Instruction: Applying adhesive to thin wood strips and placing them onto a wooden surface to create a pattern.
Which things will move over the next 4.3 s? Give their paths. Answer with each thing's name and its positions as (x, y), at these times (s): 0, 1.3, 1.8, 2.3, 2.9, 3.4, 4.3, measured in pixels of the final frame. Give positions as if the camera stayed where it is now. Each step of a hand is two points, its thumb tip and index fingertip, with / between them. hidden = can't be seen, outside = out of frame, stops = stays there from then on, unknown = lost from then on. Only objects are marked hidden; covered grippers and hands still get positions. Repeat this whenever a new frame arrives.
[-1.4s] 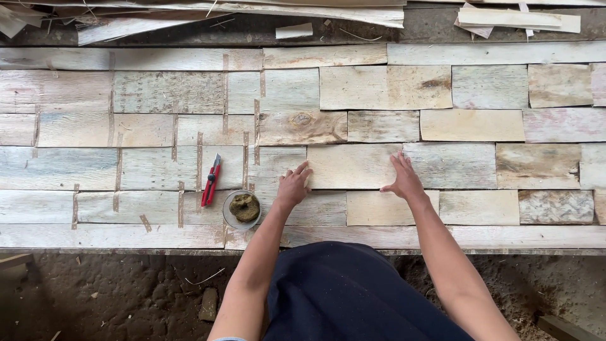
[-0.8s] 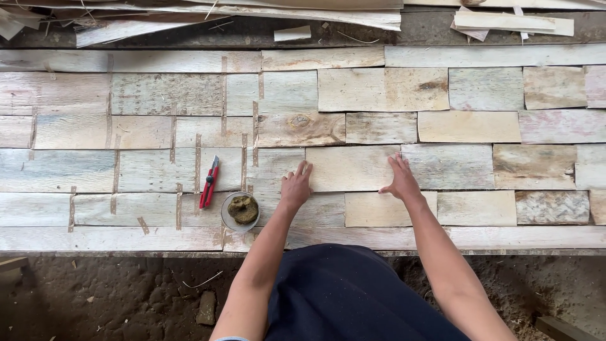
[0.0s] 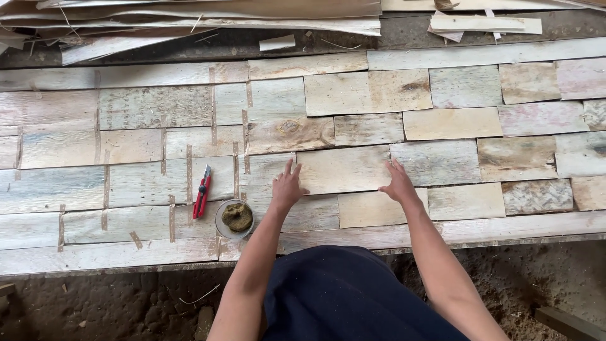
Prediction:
roll of brown paper tape: hidden (288, 219) (267, 228) (253, 230) (244, 224) (243, 220) (242, 214)
left hand: (309, 194)/(300, 166) (300, 227)/(289, 201) (279, 240)/(268, 213) (264, 243)/(259, 213) (246, 234)/(252, 208) (246, 232)/(250, 207) (246, 225)/(250, 198)
right hand: (378, 191)/(386, 164) (293, 225)/(292, 204) (272, 234)/(272, 218) (259, 236)/(262, 223) (250, 230)/(252, 217) (251, 224)/(251, 220) (248, 216)/(249, 206)

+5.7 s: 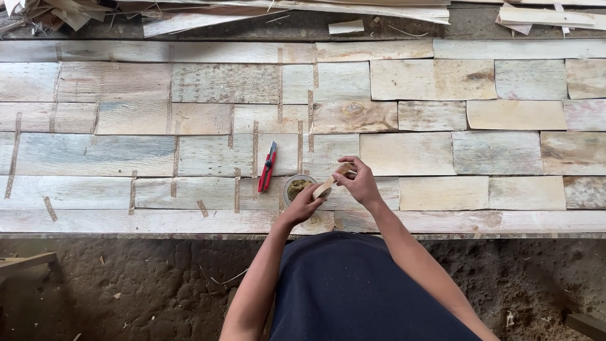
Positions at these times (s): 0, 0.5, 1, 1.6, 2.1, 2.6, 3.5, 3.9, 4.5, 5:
roll of brown paper tape: (320, 191) (317, 190) (318, 190) (301, 193) (288, 198) (281, 200) (274, 201) (252, 188) (229, 190) (228, 191)
strip of brown paper tape: hidden hidden hidden hidden hidden hidden (305, 192) (304, 192) (304, 187) (291, 188)
left hand: (326, 198)/(328, 183) (325, 197)/(328, 177) (327, 193)/(329, 179) (309, 190)/(311, 181) (296, 196)/(301, 189) (287, 202)/(294, 192) (281, 197)/(293, 193) (264, 192)/(262, 182) (241, 197)/(230, 179) (268, 197)/(273, 188)
right hand: (334, 176)/(339, 161) (326, 183)/(330, 180) (330, 178)/(332, 177) (308, 185)/(311, 180) (296, 194)/(297, 188) (290, 196)/(292, 187) (282, 198)/(288, 190) (290, 196)/(294, 190) (302, 191)/(305, 186) (303, 194)/(302, 190)

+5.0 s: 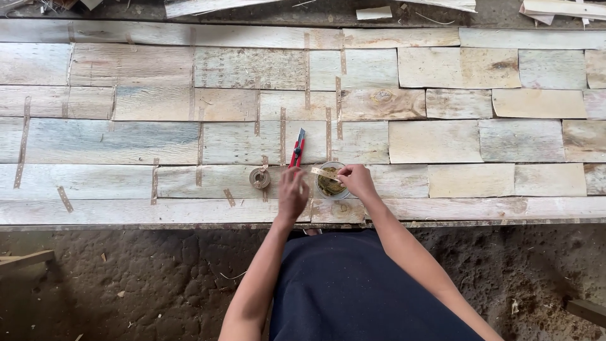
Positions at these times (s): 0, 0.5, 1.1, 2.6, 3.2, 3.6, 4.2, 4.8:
strip of brown paper tape: (325, 173) (329, 178) (334, 179) (340, 181) (346, 181) (363, 173) (380, 188) (391, 200)
left hand: (302, 182)/(308, 173) (335, 201)/(335, 175) (334, 202)/(337, 179) (340, 203)/(338, 166) (340, 202)/(336, 165) (347, 204)/(341, 173) (367, 200)/(370, 187) (381, 209)/(377, 191)
right hand: (338, 178)/(336, 175) (342, 179)/(342, 177) (341, 182)/(341, 182) (346, 184)/(342, 186) (358, 182)/(357, 183) (376, 174)/(373, 177) (394, 180)/(392, 188) (407, 188)/(405, 196)

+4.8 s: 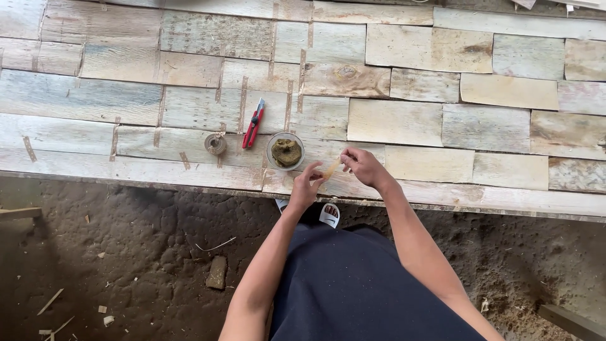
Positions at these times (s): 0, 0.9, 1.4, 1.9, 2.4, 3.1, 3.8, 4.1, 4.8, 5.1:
strip of brown paper tape: (331, 170) (321, 176) stops
left hand: (326, 180)/(322, 162) (315, 190)/(303, 184) (316, 189)/(304, 184) (317, 190)/(304, 184) (316, 190)/(304, 184) (315, 189)/(303, 186) (310, 198)/(315, 184) (310, 203)/(319, 184) (310, 206)/(319, 188) (310, 207)/(319, 189)
right hand: (342, 156)/(341, 164) (321, 162)/(325, 160) (320, 162)/(323, 161) (320, 163)/(322, 161) (319, 165)/(323, 161) (334, 183)/(318, 171) (331, 188)/(315, 177) (331, 189)/(315, 177) (333, 192)/(314, 178) (333, 193)/(314, 179)

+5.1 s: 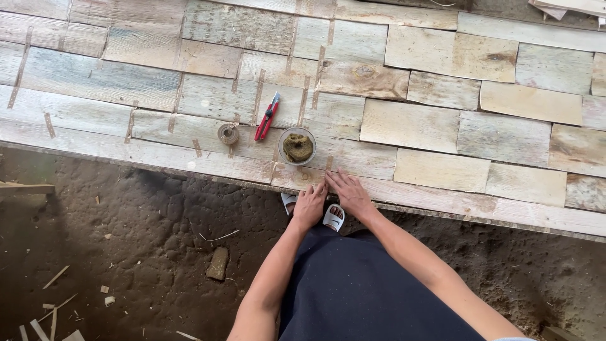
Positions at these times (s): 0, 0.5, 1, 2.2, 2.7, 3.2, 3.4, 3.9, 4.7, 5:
left hand: (317, 203)/(327, 186) (313, 207)/(323, 188) (316, 208)/(325, 190) (320, 207)/(330, 185) (321, 204)/(328, 185) (325, 195)/(328, 191) (327, 191)/(325, 192) (275, 169)/(270, 189) (236, 141)/(225, 117) (235, 143)/(228, 121)
right hand: (342, 191)/(323, 175) (339, 192)/(324, 181) (337, 194)/(322, 185) (339, 185)/(323, 170) (338, 181)/(324, 166) (337, 175)/(327, 159) (325, 169)/(326, 159) (313, 164)/(315, 170) (307, 135)/(311, 141) (308, 135)/(311, 143)

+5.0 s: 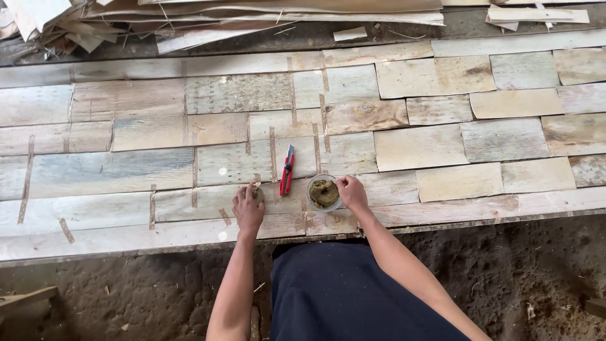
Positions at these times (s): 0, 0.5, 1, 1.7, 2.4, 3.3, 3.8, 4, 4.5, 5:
roll of brown paper tape: (254, 195) (270, 186) (298, 187) (301, 194) (307, 193) (303, 189) (302, 190) (302, 190) (300, 191) (302, 199)
left hand: (262, 205)/(251, 185) (283, 187)/(271, 172) (309, 200)/(298, 171) (312, 208)/(302, 182) (314, 202)/(315, 184) (312, 198)/(309, 184) (311, 198)/(309, 179) (309, 196)/(308, 180) (308, 190)/(308, 178) (309, 196)/(312, 187)
right hand: (333, 181)/(336, 187) (338, 183)/(337, 182) (316, 186)/(316, 172) (310, 196)/(311, 188) (324, 175)/(323, 163) (313, 177)/(322, 152) (306, 188)/(311, 168) (309, 183)/(314, 164) (306, 181)/(317, 160) (325, 161)/(337, 146)

